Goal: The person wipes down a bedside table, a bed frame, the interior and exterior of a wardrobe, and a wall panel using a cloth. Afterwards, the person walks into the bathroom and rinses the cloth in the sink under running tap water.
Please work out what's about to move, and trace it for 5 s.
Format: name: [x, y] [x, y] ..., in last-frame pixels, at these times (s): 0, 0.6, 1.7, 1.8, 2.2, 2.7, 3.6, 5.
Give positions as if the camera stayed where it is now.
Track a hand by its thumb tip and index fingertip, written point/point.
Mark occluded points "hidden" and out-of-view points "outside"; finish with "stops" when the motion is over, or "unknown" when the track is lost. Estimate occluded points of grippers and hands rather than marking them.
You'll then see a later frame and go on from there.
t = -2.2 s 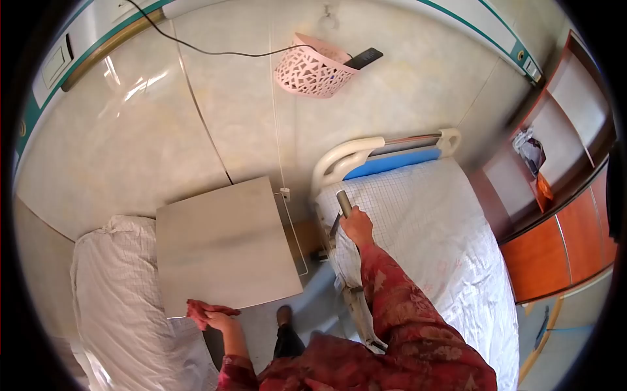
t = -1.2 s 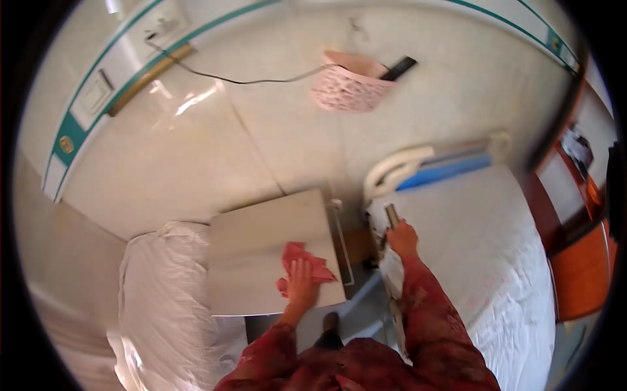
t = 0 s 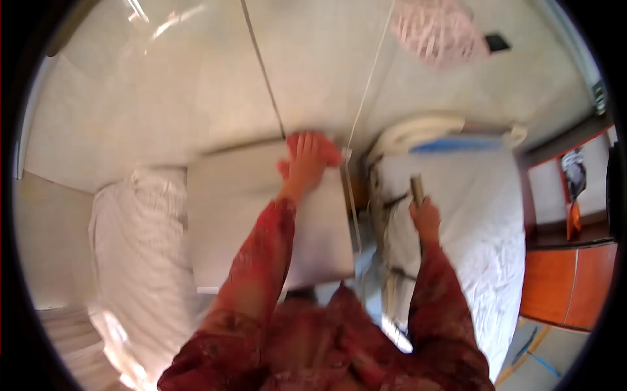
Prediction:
red cleaning cloth: [312, 151] [226, 165] [310, 262] [318, 269] [413, 236] [443, 271] outside outside
left hand: [324, 160]/[316, 137] [236, 171]/[224, 156] [310, 281]/[316, 267] [316, 285]/[324, 273] [404, 242]/[407, 233] [441, 285]/[446, 279] outside outside
right hand: [411, 203]/[423, 203] [411, 207]/[425, 208] [411, 355]/[434, 344] [409, 374]/[431, 365] [411, 386]/[421, 384] [412, 385]/[420, 386] outside outside

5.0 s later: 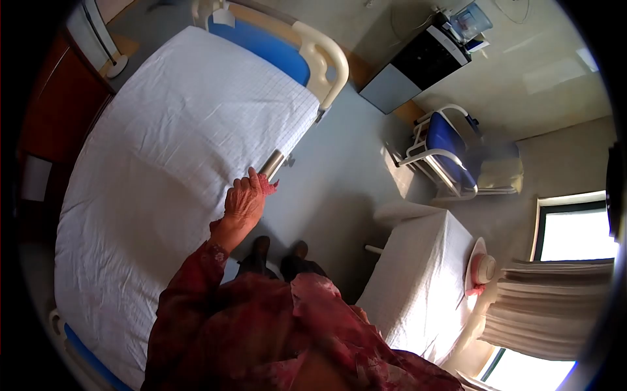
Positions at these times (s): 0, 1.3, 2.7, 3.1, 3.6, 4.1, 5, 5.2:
red cleaning cloth: [261, 186] [328, 96] [362, 44] [350, 31] [287, 20] [260, 8] [291, 1] outside
left hand: [262, 190]/[249, 169] [333, 90]/[324, 92] [366, 48]/[358, 38] [353, 30]/[348, 30] [284, 12]/[274, 11] [264, 2]/[257, 6] outside outside
right hand: [344, 311]/[344, 308] [410, 194]/[409, 196] [422, 94]/[420, 95] [408, 81]/[407, 82] [396, 53]/[394, 55] [391, 50]/[390, 52] [348, 12]/[348, 14] [338, 10]/[338, 12]

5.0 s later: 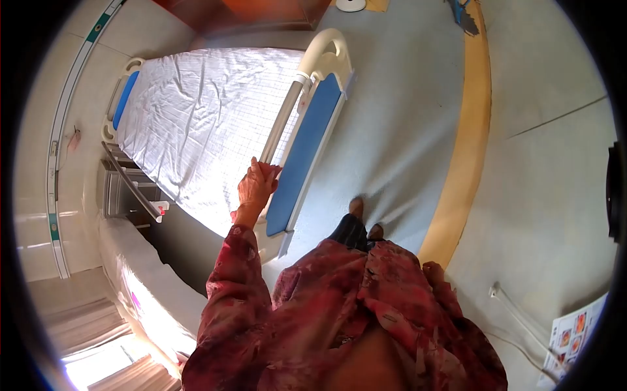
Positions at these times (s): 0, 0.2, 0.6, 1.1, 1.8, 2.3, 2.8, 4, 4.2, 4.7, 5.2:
red cleaning cloth: [265, 178] [273, 150] [292, 100] [303, 65] [326, 30] [332, 49] [336, 40] outside outside outside outside
left hand: [273, 173]/[253, 158] [280, 143]/[262, 132] [291, 91]/[279, 86] [321, 49]/[309, 32] [340, 29]/[320, 9] [347, 49]/[344, 45] [357, 39]/[354, 41] [312, 8]/[310, 13] outside outside outside
right hand: [423, 266]/[424, 266] [424, 248]/[426, 247] [429, 181]/[427, 181] [441, 153]/[445, 159] [477, 102]/[481, 106] [457, 56]/[458, 59] [449, 24]/[451, 28] outside outside outside outside

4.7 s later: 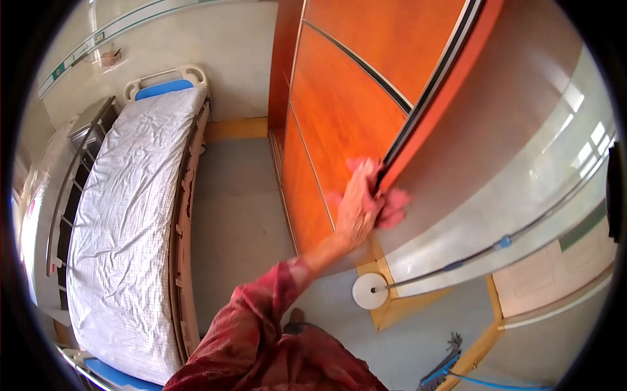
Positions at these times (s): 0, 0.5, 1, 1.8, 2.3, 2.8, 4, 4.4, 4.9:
red cleaning cloth: [377, 198] [375, 116] [318, 67] [341, 81] [372, 114] [382, 113] [363, 80] [357, 71] [343, 58]
orange sliding wardrobe door: [338, 122] [338, 122] [350, 121] [336, 98] [321, 75] [323, 71] [317, 50] [315, 46] [305, 47]
orange sliding wardrobe door: hidden hidden hidden [377, 108] [363, 100] [369, 96] [355, 63] [349, 58] [331, 57]
left hand: [379, 199]/[371, 168] [378, 119]/[374, 83] [323, 54]/[317, 46] [351, 78]/[349, 56] [386, 141]/[403, 110] [388, 138]/[408, 124] [366, 97]/[383, 86] [359, 89]/[376, 74] [343, 72]/[360, 60]
right hand: [347, 363]/[348, 364] [365, 283]/[363, 284] [377, 151]/[408, 152] [376, 170]/[413, 166] [376, 162]/[416, 166] [376, 160]/[415, 163] [380, 162]/[421, 157] [380, 164]/[422, 159] [382, 172]/[419, 162]

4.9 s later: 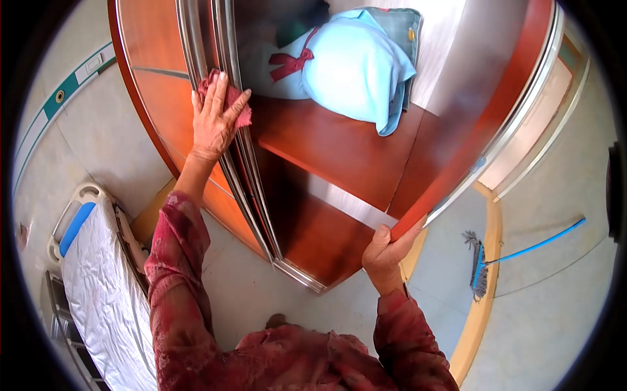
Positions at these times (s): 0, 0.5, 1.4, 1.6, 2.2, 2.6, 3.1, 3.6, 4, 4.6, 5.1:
red cleaning cloth: [225, 100] [201, 89] [248, 98] [241, 101] [342, 134] [246, 96] [295, 115] [300, 140] [260, 109] [340, 168] [266, 132]
orange sliding wardrobe door: [168, 115] [159, 105] stops
orange sliding wardrobe door: [216, 117] [191, 101] [191, 87] stops
left hand: [236, 116]/[251, 89] [210, 101]/[218, 77] [261, 90]/[262, 93] [260, 84]/[261, 89] [364, 158]/[371, 156] [251, 95]/[250, 98] [330, 131]/[335, 129] [317, 155]/[324, 138] [277, 108]/[274, 99] [360, 189]/[372, 175] [278, 123]/[284, 113]
right hand: [380, 229]/[419, 199] [378, 219]/[410, 193] [374, 215]/[398, 195] [372, 209]/[395, 198] [373, 215]/[408, 191] [371, 221]/[406, 196] [371, 220]/[405, 200] [371, 216]/[407, 200] [366, 218]/[412, 205] [373, 216]/[410, 198] [368, 214]/[407, 200]

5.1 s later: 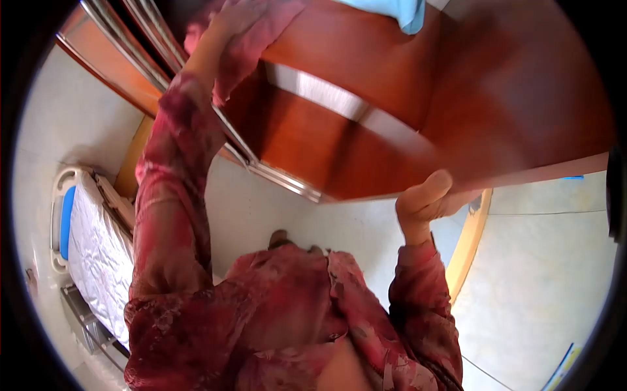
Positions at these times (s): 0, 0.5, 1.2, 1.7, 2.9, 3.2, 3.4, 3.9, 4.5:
red cleaning cloth: [245, 34] [294, 60] [125, 53] [119, 57] [98, 71] [130, 54] [133, 42] [177, 36] [369, 117]
orange sliding wardrobe door: [147, 44] [147, 44] [127, 16] [125, 15] [137, 23] [147, 35] [145, 27] [163, 2] [244, 20]
left hand: [261, 21]/[268, 7] [319, 74]/[328, 60] [151, 1]/[95, 22] outside/[94, 30] [131, 27]/[134, 0] [160, 25]/[151, 27] [173, 21]/[165, 28] [250, 14]/[242, 2] [354, 83]/[372, 55]
right hand: [439, 165]/[488, 153] [443, 170]/[483, 151] [445, 178]/[491, 160] [436, 177]/[481, 148] [442, 175]/[485, 149] stops

